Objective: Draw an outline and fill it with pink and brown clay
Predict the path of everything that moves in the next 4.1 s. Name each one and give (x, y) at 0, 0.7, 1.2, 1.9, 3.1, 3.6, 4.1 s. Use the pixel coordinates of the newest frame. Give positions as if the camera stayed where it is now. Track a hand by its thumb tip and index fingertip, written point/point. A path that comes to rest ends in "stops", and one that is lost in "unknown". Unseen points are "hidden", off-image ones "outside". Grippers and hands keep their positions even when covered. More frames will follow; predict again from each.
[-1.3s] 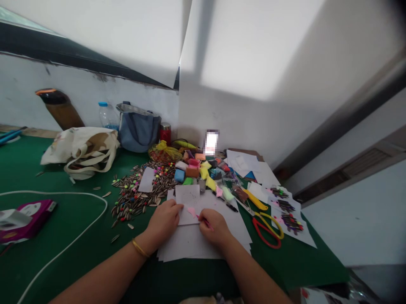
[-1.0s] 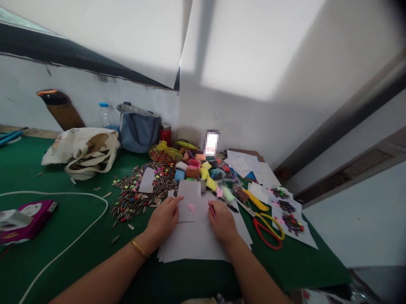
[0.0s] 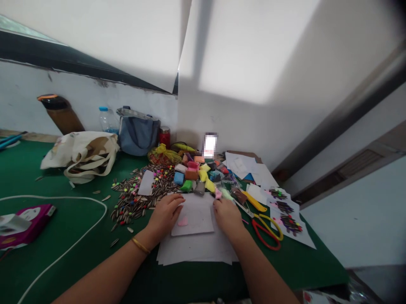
pink clay packet: (218, 194) (218, 195) (217, 195) (192, 205) (191, 204) (191, 206) (189, 207)
left hand: (182, 206)/(186, 201) (194, 207)/(194, 206) (185, 202)/(186, 199) (185, 204)/(186, 203) (183, 207)/(189, 208) (190, 211)/(189, 211) (187, 207)/(186, 209)
right hand: (219, 207)/(216, 207) (203, 203)/(205, 199) (214, 193)/(215, 194) (198, 207)/(195, 207) (197, 207)/(193, 206) (195, 209)/(192, 209) (193, 210)/(191, 210)

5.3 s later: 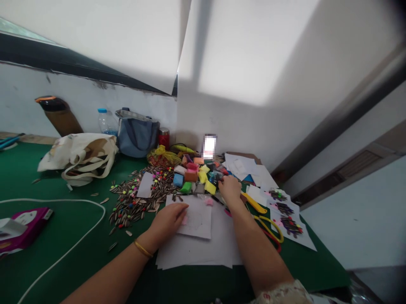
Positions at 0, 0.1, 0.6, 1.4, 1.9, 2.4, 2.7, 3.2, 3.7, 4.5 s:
small white drawing card with pink clay shape: (192, 219) (194, 219) (200, 216) (199, 220) stops
black clay packet: (218, 179) (222, 176) (203, 194) (196, 209) (197, 216) (198, 218) (198, 220) (199, 218) (198, 217) (202, 213)
right hand: (221, 181)/(223, 181) (221, 179)/(223, 180) (207, 196)/(208, 195) (196, 212)/(192, 205) (196, 214)/(193, 216) (195, 212)/(194, 218) (194, 212)/(193, 218) (195, 211)/(194, 217) (195, 211)/(196, 216) (194, 216)/(193, 215)

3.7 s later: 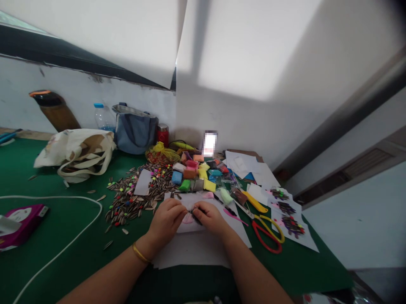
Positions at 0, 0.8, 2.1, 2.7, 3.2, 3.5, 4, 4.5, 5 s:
small white drawing card with pink clay shape: (193, 222) (193, 222) (193, 222) (193, 222) (193, 214) (192, 211) (191, 211) stops
black clay packet: (195, 216) (200, 212) (220, 195) (220, 198) (220, 200) stops
left hand: (186, 211)/(187, 213) (186, 214)/(193, 211) (181, 206)/(184, 203) (181, 205)/(182, 209) (180, 203)/(181, 205) (184, 210)/(186, 212) (183, 208)/(182, 208) stops
right hand: (193, 210)/(193, 215) (192, 215)/(191, 213) (221, 196)/(221, 185) (212, 199)/(208, 194) (202, 215)/(195, 207) (203, 209)/(198, 201) (200, 209)/(195, 208) (197, 212)/(192, 207) (196, 211)/(191, 208)

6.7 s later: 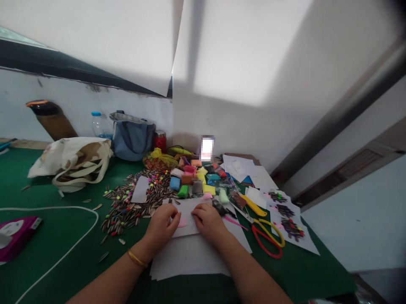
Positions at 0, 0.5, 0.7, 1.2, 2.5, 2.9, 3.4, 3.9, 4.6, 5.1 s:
brown clay packet: (238, 201) (238, 201) (238, 201) (238, 201) (238, 201) (238, 201) (238, 201) (235, 197) (233, 194) (185, 214)
left hand: (179, 213)/(176, 220) (179, 212)/(179, 214) (181, 214)/(183, 214) (182, 217)/(184, 218) (177, 216)/(182, 215) (177, 216)/(182, 214) (177, 216)/(182, 214) (177, 216)/(182, 214) (179, 216)/(182, 216) (181, 215)/(184, 209)
right hand: (196, 216)/(191, 214) (196, 216)/(191, 215) (196, 216)/(191, 215) (196, 216)/(191, 215) (194, 224)/(185, 222) (194, 225)/(184, 223) (201, 214)/(195, 207) (237, 199)/(238, 191) (235, 195)/(234, 194) (190, 217)/(185, 212)

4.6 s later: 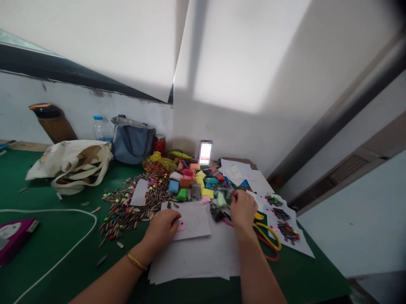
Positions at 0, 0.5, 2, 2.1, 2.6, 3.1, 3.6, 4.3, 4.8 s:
brown clay packet: (232, 198) (184, 216) (186, 223) (187, 223) (188, 220) stops
right hand: (233, 198)/(232, 198) (190, 220)/(185, 214) (191, 223)/(188, 224) (191, 223)/(188, 224) (193, 221)/(189, 222) stops

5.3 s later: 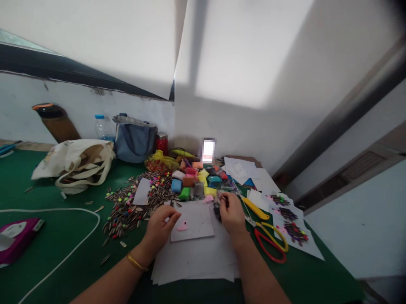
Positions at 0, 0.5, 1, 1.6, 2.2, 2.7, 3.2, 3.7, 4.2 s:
brown clay packet: (225, 200) (230, 204) (233, 209) stops
left hand: (179, 212)/(178, 218) (179, 212)/(182, 212) (181, 214)/(181, 216) (183, 216)/(184, 214) (180, 214)/(183, 213) (182, 213)/(180, 213) (176, 209)/(178, 209) (173, 220)/(176, 222) (172, 222)/(177, 224)
right hand: (223, 200)/(220, 197) (235, 203)/(230, 191) (207, 213)/(200, 204) (195, 221)/(189, 212) (199, 218)/(192, 211) (199, 222)/(191, 215) stops

